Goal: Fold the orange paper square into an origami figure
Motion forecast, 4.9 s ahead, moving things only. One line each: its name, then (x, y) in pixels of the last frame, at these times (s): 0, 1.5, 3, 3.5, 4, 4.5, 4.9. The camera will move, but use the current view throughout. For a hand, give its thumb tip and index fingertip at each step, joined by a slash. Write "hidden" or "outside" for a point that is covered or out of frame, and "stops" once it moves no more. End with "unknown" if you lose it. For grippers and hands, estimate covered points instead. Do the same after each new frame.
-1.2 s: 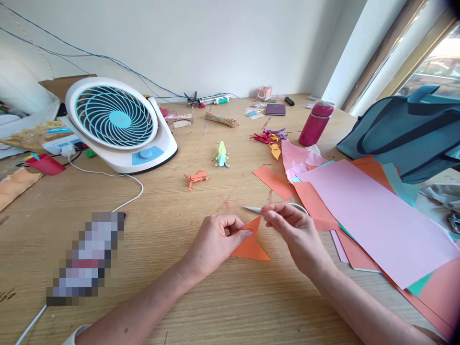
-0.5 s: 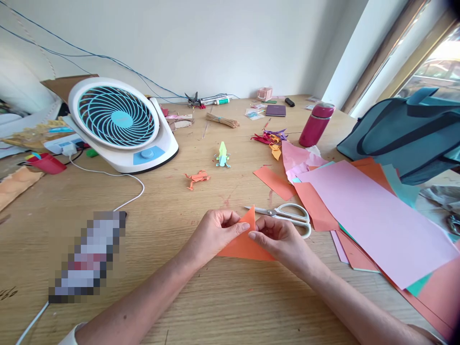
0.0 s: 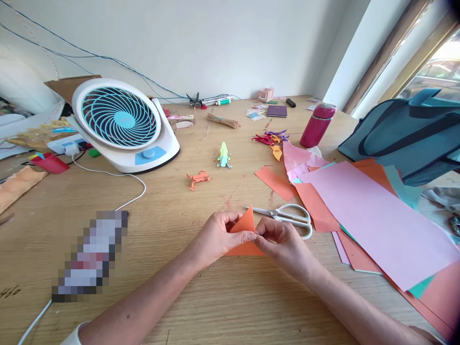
folded orange origami paper: (245, 233) (256, 219) (239, 256) (246, 259) (244, 254) stops
left hand: (258, 233)/(250, 234) (242, 218)/(238, 225) (217, 230)/(211, 244) (234, 284)/(246, 257) (236, 301)/(244, 252) (226, 288)/(223, 241) (208, 263)/(212, 233)
right hand: (249, 235)/(259, 245) (262, 218)/(256, 219) (257, 245)/(245, 247) (264, 278)/(247, 266) (258, 280)/(243, 253) stops

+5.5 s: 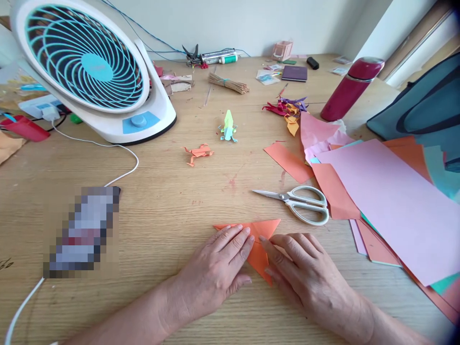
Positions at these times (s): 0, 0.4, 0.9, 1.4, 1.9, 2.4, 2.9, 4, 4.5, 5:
folded orange origami paper: (257, 241) (255, 235) (253, 245) (250, 248) (257, 270) (250, 236) (252, 234) (252, 255) (255, 263) (250, 259)
left hand: (252, 278)/(253, 241) (249, 282)/(251, 236) (236, 260)/(247, 238) (212, 224)/(217, 225) (238, 230)/(240, 218) (254, 212)/(256, 201) (268, 207)/(254, 214) (236, 244)/(252, 237) (239, 251)/(247, 257) (237, 240)/(253, 246)
right hand: (271, 264)/(261, 249) (267, 263)/(260, 244) (278, 253)/(266, 237) (274, 247)/(265, 235) (275, 247)/(271, 232) (281, 249)/(274, 245) (280, 254)/(266, 248) (280, 254)/(261, 244) (281, 247)/(271, 248) (283, 251)/(270, 249)

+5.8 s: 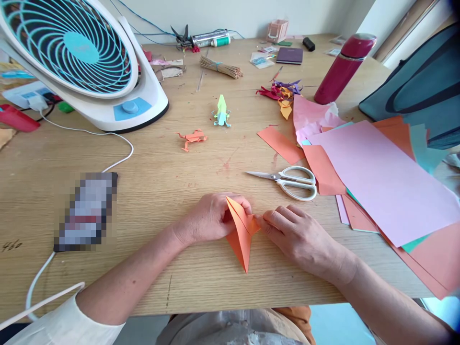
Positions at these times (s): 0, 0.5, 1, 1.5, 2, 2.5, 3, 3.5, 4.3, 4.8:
folded orange origami paper: (242, 231) (242, 232) (243, 233) (244, 234) (256, 235) (260, 234) (262, 224) (257, 213) (257, 191) (262, 192)
left hand: (237, 220)/(246, 218) (240, 220)/(248, 220) (238, 219)/(247, 221) (240, 221)/(251, 221) (247, 243)/(251, 232) (257, 265)/(262, 231) (256, 233)/(257, 212) (253, 204)/(259, 201) (252, 173)/(264, 180) (255, 171)/(258, 166)
right hand: (271, 230)/(265, 231) (266, 236)/(264, 239) (267, 243)/(266, 248) (265, 253)/(264, 257) (320, 214)/(306, 203) (277, 249)/(260, 229) (278, 225)/(275, 201) (278, 201)/(270, 187) (280, 163)/(280, 153) (275, 175)/(267, 168)

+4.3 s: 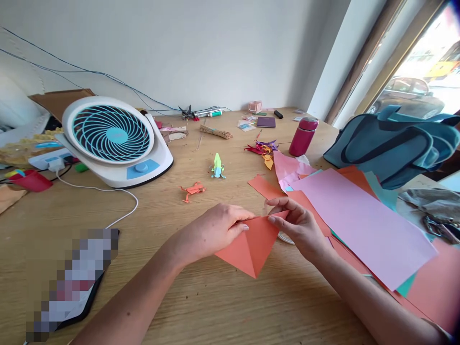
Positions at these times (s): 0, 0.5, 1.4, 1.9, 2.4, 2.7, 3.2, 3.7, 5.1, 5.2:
folded orange origami paper: (253, 242) (257, 243) (264, 222) (257, 233) (256, 234) (255, 232) (258, 231) (253, 231) (279, 240) (270, 229)
left hand: (248, 226)/(258, 231) (249, 225)/(251, 221) (244, 225)/(238, 236) (254, 228)/(249, 230) (248, 232)/(236, 235) (250, 231)/(244, 238) (248, 229)/(240, 235) (243, 228)/(235, 234) (274, 228)/(267, 228) (267, 218)/(262, 213)
right hand: (269, 217)/(268, 206) (265, 228)/(259, 220) (271, 216)/(269, 217) (261, 226)/(258, 221) (267, 221)/(261, 218) (261, 227)/(255, 223) (268, 220)/(266, 222) (286, 205)/(286, 210) (263, 238)/(261, 251) unknown

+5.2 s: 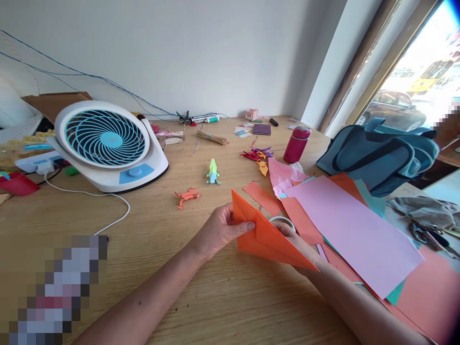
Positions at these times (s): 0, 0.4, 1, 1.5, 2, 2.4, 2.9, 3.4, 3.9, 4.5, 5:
folded orange origami paper: (263, 237) (252, 234) (254, 232) (256, 236) (254, 236) (258, 245) (257, 248) (256, 245) (242, 222) (239, 225) (242, 239)
white-handled scissors: (280, 225) (280, 225) (280, 225) (280, 225) (280, 225) (280, 225) (280, 225) (280, 225) (268, 223) (263, 212) (267, 227)
left hand: (261, 226)/(256, 220) (255, 220)/(250, 216) (259, 231)/(253, 222) (264, 237)/(256, 237) (259, 241)/(256, 235) (257, 247)/(255, 235) (255, 251)/(255, 242) (260, 245)/(259, 232) (248, 211)/(248, 211) (240, 206)/(239, 208) (240, 205)/(239, 209)

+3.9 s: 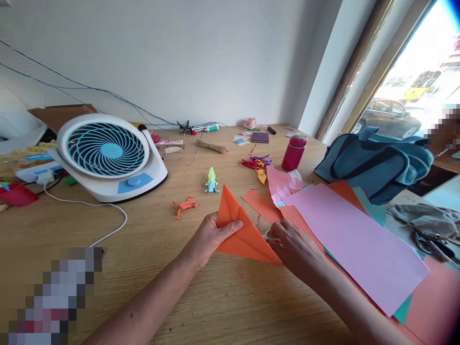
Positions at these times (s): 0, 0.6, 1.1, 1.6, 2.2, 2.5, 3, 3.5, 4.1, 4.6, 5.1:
folded orange origami paper: (240, 234) (238, 237) (240, 253) (239, 245) (240, 247) (240, 246) (240, 247) (238, 247) (233, 238) (234, 258) (243, 271)
white-handled scissors: (267, 234) (262, 223) (267, 240) (261, 243) (262, 242) (262, 242) (264, 242) (264, 243) (258, 231) (263, 234) (269, 238)
left hand: (246, 222)/(246, 222) (238, 217)/(237, 219) (238, 217)/(237, 220) (241, 217)/(238, 218) (242, 219)/(242, 223) (242, 218)/(239, 223) (241, 220)/(241, 224) (241, 221)/(241, 223) (236, 214)/(234, 217) (240, 232)/(234, 235) (249, 246)/(241, 255)
right hand: (276, 238)/(275, 241) (269, 236)/(274, 240) (261, 252)/(269, 257) (258, 256)/(265, 260) (259, 252)/(273, 257) (261, 255)/(277, 258) (264, 256)/(280, 261) (264, 253)/(282, 260) (265, 242)/(275, 251) (268, 242)/(271, 244) (246, 261)/(260, 273)

